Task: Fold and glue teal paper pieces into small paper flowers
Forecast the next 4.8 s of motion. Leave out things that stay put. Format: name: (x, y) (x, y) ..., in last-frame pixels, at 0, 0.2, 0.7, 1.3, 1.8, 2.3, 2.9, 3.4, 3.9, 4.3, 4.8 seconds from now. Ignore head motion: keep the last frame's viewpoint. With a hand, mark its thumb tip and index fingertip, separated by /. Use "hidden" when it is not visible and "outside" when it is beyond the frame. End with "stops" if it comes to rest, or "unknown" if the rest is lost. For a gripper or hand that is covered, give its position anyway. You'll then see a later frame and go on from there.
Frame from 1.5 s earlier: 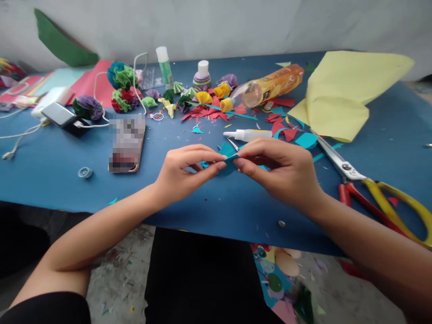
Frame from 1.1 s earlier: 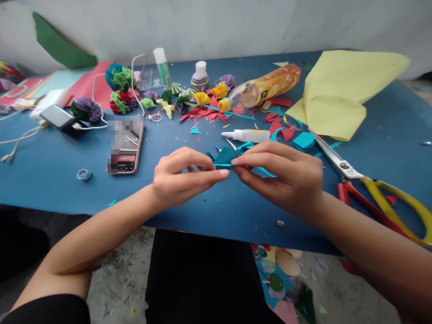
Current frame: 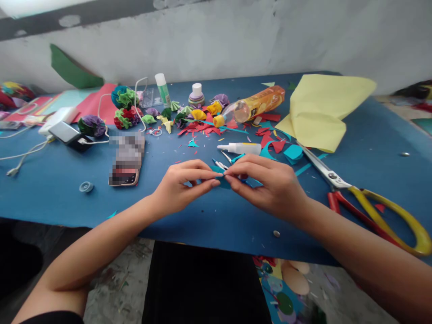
small folded teal paper piece: (223, 179) (222, 177) (217, 183) (213, 186) (220, 202) (212, 206) stops
left hand: (218, 181)/(226, 178) (218, 181)/(222, 179) (218, 185)/(215, 186) (223, 190)/(206, 190) (222, 199)/(216, 191) (213, 198)/(211, 194) (206, 199)/(212, 201) (207, 199)/(207, 202) (206, 199)/(209, 201) (204, 201)/(203, 201) (204, 201)/(211, 199)
right hand: (228, 175)/(226, 178) (228, 175)/(226, 178) (224, 183)/(221, 185) (220, 184)/(217, 191) (220, 183)/(218, 180) (216, 199)/(213, 197) (215, 197)/(214, 197) (217, 197)/(218, 199) (213, 196)/(213, 198) (217, 200)/(219, 202) (217, 196)/(217, 198)

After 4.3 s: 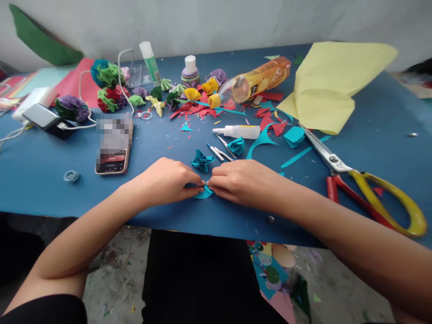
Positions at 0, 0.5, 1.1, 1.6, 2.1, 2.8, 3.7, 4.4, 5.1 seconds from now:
small folded teal paper piece: (205, 192) (206, 190) (205, 192) (206, 192) (205, 195) (202, 196) (209, 184) stops
left hand: (199, 188)/(198, 188) (199, 188)/(206, 185) (199, 187)/(205, 187) (213, 186)/(213, 186) (209, 185)/(212, 188) (211, 188)/(213, 187) (211, 190)/(213, 189) (210, 197)/(214, 195) (207, 195)/(211, 194)
right hand: (212, 186)/(214, 188) (213, 183)/(213, 185) (218, 186)/(215, 188) (216, 174)/(209, 176) (220, 181)/(216, 185) (222, 186)/(220, 189) (223, 183)/(221, 189) (230, 186)/(215, 196) (217, 188)/(213, 192)

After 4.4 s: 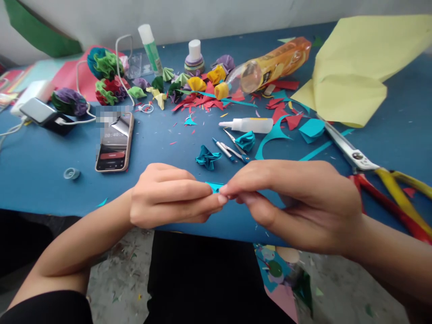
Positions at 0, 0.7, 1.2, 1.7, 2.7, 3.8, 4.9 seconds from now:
right hand: (242, 190)/(225, 201) (226, 191)/(221, 195) (224, 190)/(218, 193) (226, 185)/(219, 194) (226, 195)/(222, 195) (219, 198)/(214, 197) (214, 182)/(217, 182)

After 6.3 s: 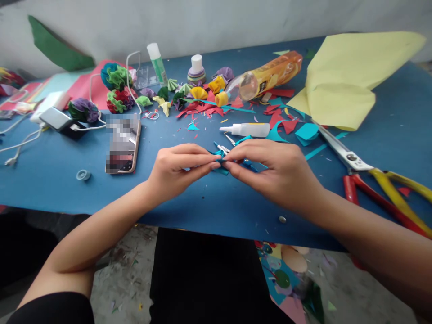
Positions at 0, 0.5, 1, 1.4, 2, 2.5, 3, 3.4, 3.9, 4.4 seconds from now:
small folded teal paper piece: (222, 165) (223, 164) (223, 167) (221, 169) (217, 176) (218, 168) (218, 156) (221, 159) (216, 194) (211, 194)
left hand: (217, 165)/(222, 162) (217, 165)/(223, 161) (217, 167)/(229, 160) (221, 172)/(222, 168) (226, 182)/(210, 178) (226, 174)/(207, 166) (221, 170)/(217, 146) (222, 161)/(216, 151) (211, 184)/(201, 192) (210, 185)/(207, 189)
right hand: (227, 163)/(223, 163) (227, 163)/(224, 165) (228, 162)/(222, 162) (225, 165)/(221, 164) (222, 171)/(218, 177) (216, 178)/(216, 170) (227, 163)/(221, 148) (226, 163)/(218, 164) (216, 181)/(212, 179) (215, 185)/(216, 189)

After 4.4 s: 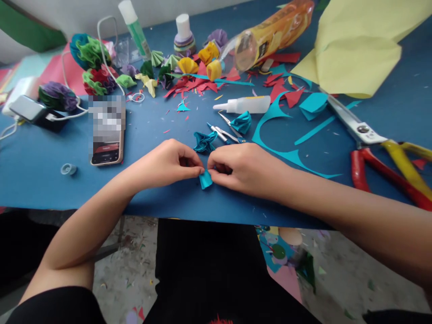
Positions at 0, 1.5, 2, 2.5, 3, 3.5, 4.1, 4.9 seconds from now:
small folded teal paper piece: (206, 180) (206, 178) (208, 177) (210, 180) (211, 181) (211, 180) (210, 178) (210, 163)
left hand: (204, 170)/(202, 174) (200, 170)/(201, 166) (195, 170)/(203, 166) (201, 173)/(201, 172) (198, 175)/(201, 177) (198, 174)/(202, 176) (196, 184)/(203, 182) (205, 157)/(204, 163)
right hand: (210, 170)/(211, 174) (211, 167)/(208, 163) (218, 167)/(210, 167) (214, 169)/(206, 171) (213, 168)/(213, 171) (215, 167)/(214, 172) (220, 166)/(220, 170) (213, 152)/(212, 151)

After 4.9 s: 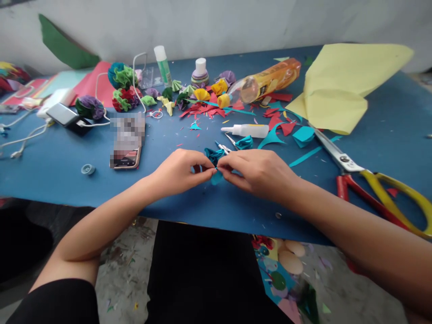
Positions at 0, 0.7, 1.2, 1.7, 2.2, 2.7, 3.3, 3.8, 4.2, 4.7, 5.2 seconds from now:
small folded teal paper piece: (217, 176) (216, 168) (220, 159) (218, 158) (219, 161) (217, 164) (205, 138) (197, 119) (197, 124) stops
teal paper flower: (214, 156) (214, 156) (214, 156) (214, 156) (214, 156) (214, 156) (214, 156) (214, 156) (217, 160) (213, 168) (213, 168)
left hand: (213, 170)/(212, 175) (217, 163)/(217, 168) (216, 160)/(216, 160) (215, 156)/(218, 156) (217, 162)/(219, 163) (218, 164)/(214, 166) (222, 176)/(212, 176) (204, 141)/(200, 126) (217, 162)/(215, 156) (210, 148)/(211, 151) (206, 144)/(207, 146)
right hand: (221, 166)/(219, 165) (220, 161)/(217, 163) (223, 156)/(223, 159) (225, 156)/(223, 158) (225, 157)/(222, 158) (222, 162)/(219, 163) (216, 169)/(213, 174) (226, 149)/(221, 149) (223, 162)/(215, 154) (259, 111)/(243, 128) (255, 122)/(247, 128)

